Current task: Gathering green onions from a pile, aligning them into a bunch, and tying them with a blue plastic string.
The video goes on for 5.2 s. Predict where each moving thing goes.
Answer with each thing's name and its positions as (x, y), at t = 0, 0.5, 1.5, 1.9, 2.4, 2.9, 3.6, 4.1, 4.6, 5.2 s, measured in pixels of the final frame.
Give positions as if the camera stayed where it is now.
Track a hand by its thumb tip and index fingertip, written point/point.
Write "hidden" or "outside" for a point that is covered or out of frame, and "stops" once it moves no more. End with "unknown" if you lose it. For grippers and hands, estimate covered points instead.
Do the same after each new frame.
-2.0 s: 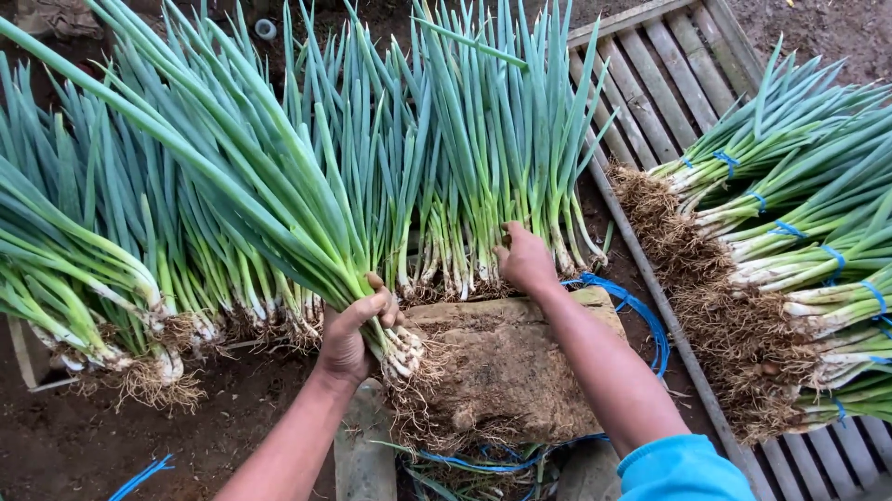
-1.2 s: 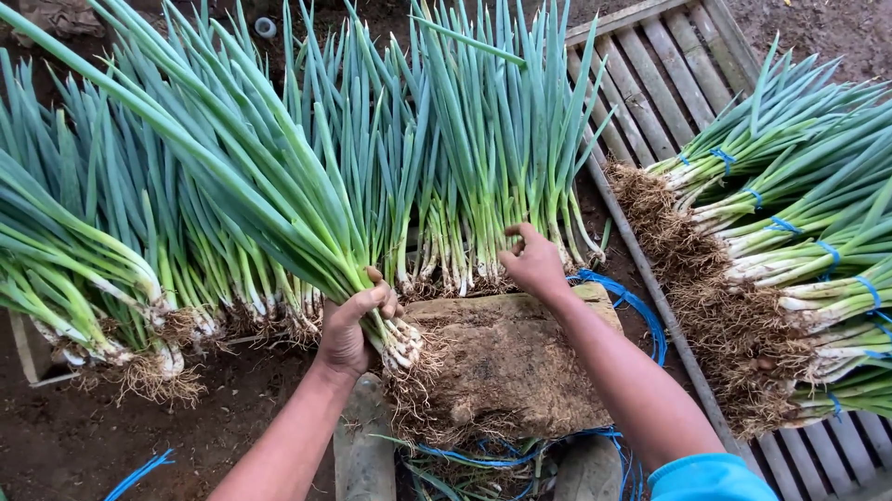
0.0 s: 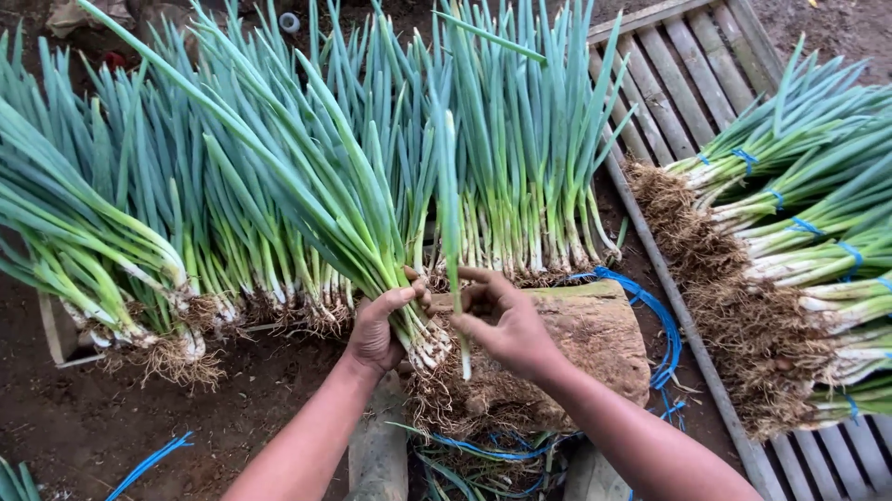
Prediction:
bunch of green onions: (334, 216) (388, 230) (448, 250) (426, 241) (442, 247) (366, 237) (344, 239) (358, 254) (366, 253) (374, 250)
blue plastic string: (491, 454) (491, 454) (491, 454) (491, 454) (491, 454) (491, 454) (491, 454) (474, 446) (492, 414) (491, 423)
single green onion: (450, 230) (448, 270) hidden hidden hidden hidden hidden hidden hidden hidden
left hand: (412, 292)/(411, 272) (471, 330)/(468, 300) (530, 347)/(521, 318) (517, 326)/(504, 303) (511, 334)/(502, 323) (452, 307)/(444, 304) (428, 310)/(416, 302) (446, 309)/(432, 302) (445, 313)/(432, 308) (454, 312)/(441, 303)
right hand: (455, 329)/(459, 275) (468, 360)/(476, 296) (512, 382)/(515, 343) (520, 390)/(523, 356) (554, 372)/(542, 370) (602, 352)/(588, 344) (648, 353)/(646, 335) (494, 474)/(486, 469) (497, 435)/(488, 428) (508, 438)/(504, 429)

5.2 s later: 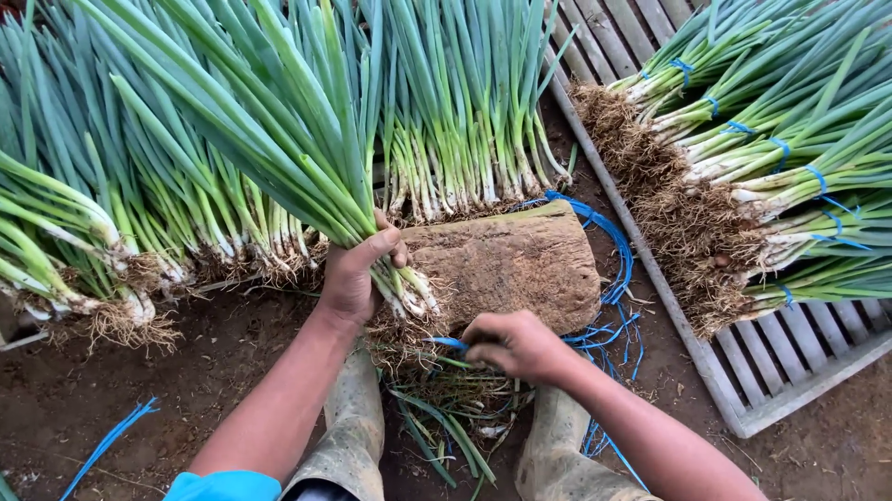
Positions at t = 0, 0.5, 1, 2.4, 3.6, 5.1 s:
bunch of green onions: (307, 174) (368, 164) (338, 166) (292, 159) (202, 184) (119, 192)
blue plastic string: (453, 344) (515, 251) (543, 249) (432, 250) (490, 211) (341, 204)
left hand: (400, 233)/(386, 226) (441, 259)/(434, 250) (414, 251)/(408, 241) (372, 215)/(365, 198) (305, 238)/(293, 232) (243, 241)/(230, 236)
right hand: (470, 357)/(466, 349) (544, 214)/(550, 218) (546, 191)/(545, 197) (392, 231)/(381, 198) (472, 92)/(509, 71) (334, 232)/(349, 229)

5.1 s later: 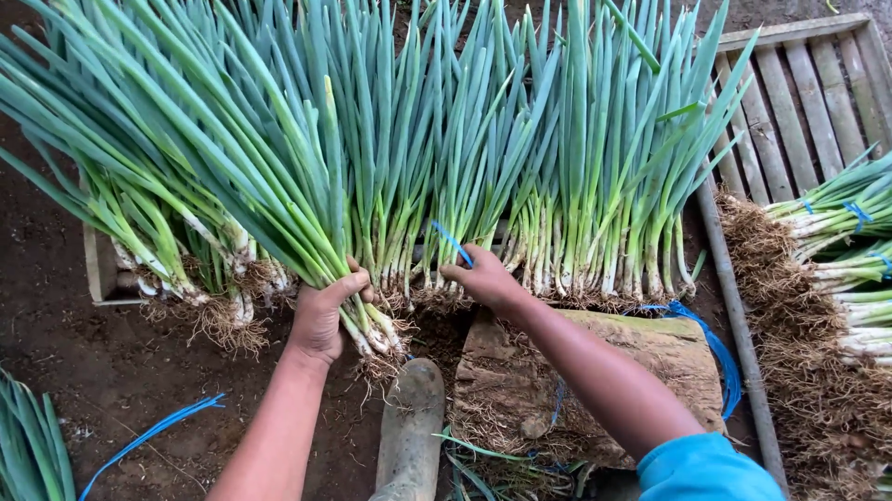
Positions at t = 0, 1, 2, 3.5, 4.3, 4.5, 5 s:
bunch of green onions: (272, 202) (277, 200) (461, 218) (626, 294) (596, 279) (590, 274) (613, 284)
blue plastic string: (467, 260) (491, 312) (588, 379) (619, 475) (611, 464) (580, 381) (528, 343)
single green onion: (415, 195) (405, 189) (606, 230) hidden hidden hidden hidden
left hand: (367, 275)/(354, 266) (371, 273)/(360, 264) (518, 327)/(522, 296) (632, 432)/(619, 407) (598, 404)/(585, 389) (585, 393)/(570, 374) (585, 396)/(568, 355)
right hand: (441, 276)/(454, 276) (394, 291)/(411, 280) (563, 388)/(565, 362) (609, 406)/(601, 401) (592, 384)/(583, 380) (597, 394)/(593, 391) (585, 410)/(582, 413)

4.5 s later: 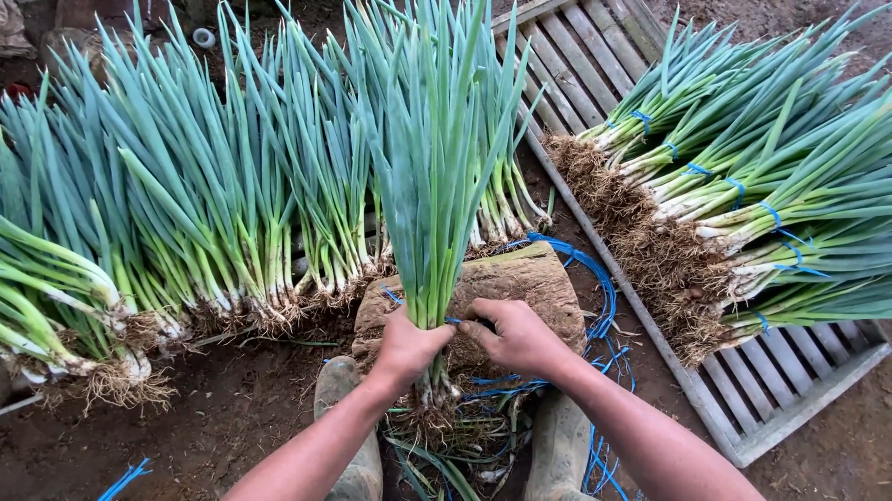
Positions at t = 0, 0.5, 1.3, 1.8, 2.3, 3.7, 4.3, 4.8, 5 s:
bunch of green onions: (429, 230) (446, 230) (487, 238) (483, 258) (539, 286) (452, 235) (448, 246) (444, 254) (441, 258)
blue plastic string: (452, 321) (393, 303) (424, 312) (466, 301) (479, 370) (480, 318) (486, 323) (473, 324) (468, 326)
left hand: (459, 331)/(446, 321) (461, 334)/(446, 307) (457, 319)/(466, 327) (443, 312)/(473, 356) (472, 336)/(515, 380) (473, 310)/(453, 305) (468, 325)/(457, 317) (450, 335)/(448, 342) (445, 335)/(436, 339)
right hand: (463, 326)/(464, 326) (443, 338)/(445, 343) (412, 317)/(407, 312) (504, 330)/(502, 338) (443, 340)/(436, 349) (459, 316)/(460, 321) (478, 321)/(478, 319) (485, 321)/(486, 318) (485, 322)/(490, 321)

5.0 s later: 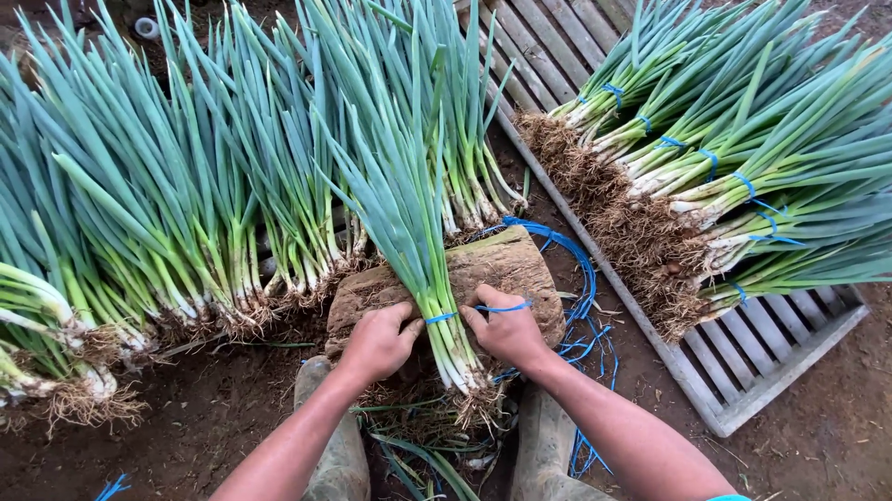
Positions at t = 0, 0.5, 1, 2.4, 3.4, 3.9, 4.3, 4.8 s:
bunch of green onions: (414, 248) (415, 246) (420, 247) (417, 240) (435, 250) stops
blue plastic string: (446, 316) (434, 318) (428, 311) (412, 312) (463, 304) (444, 301) (437, 306) (421, 292)
left hand: (422, 326)/(414, 331) (410, 333)/(405, 329) (399, 325)/(393, 323) (400, 310)/(392, 309) (454, 317)/(457, 316) (457, 311)/(457, 319) (453, 307)/(457, 311) (448, 303)/(445, 303)
right hand: (463, 311)/(468, 310) (453, 302)/(466, 300) (458, 307)/(472, 309) (429, 322)/(432, 326) (461, 320)/(464, 317) (468, 294)/(457, 282) (463, 304)/(459, 302) (456, 301)/(452, 302)

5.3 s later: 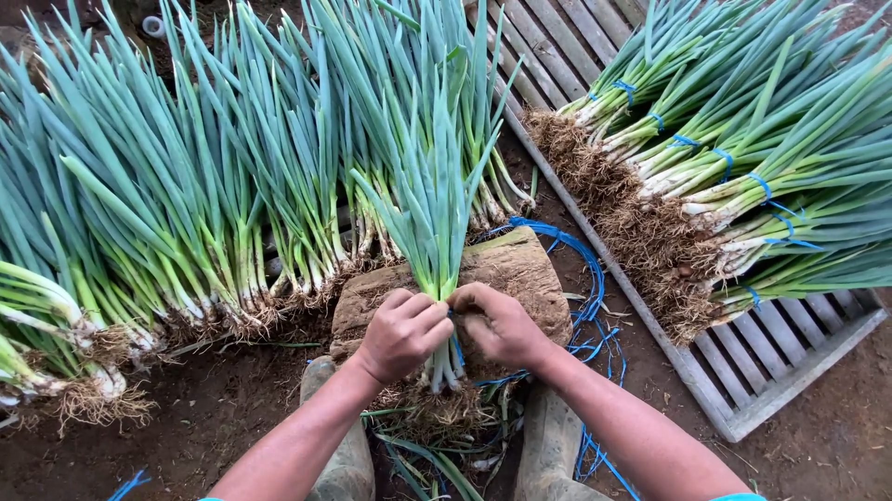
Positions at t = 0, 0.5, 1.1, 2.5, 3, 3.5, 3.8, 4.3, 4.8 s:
blue plastic string: (454, 341) (444, 342) (445, 311) (447, 301) (449, 308) (448, 312) (445, 310) hidden hidden
left hand: (450, 314)/(440, 328) (451, 315)/(447, 324) (436, 311)/(428, 315) (452, 313)/(455, 312) (450, 315)/(450, 314) (445, 310)/(440, 308) (443, 318)/(442, 312) (450, 310)/(447, 323) (444, 316)/(437, 326)
right hand: (466, 314)/(455, 307) (462, 308)/(456, 303) (469, 311)/(466, 307) (445, 309)/(455, 307) (458, 309)/(454, 305) (455, 324)/(458, 321) (458, 332)/(458, 323) (454, 317)/(450, 313) (447, 302)/(441, 299)

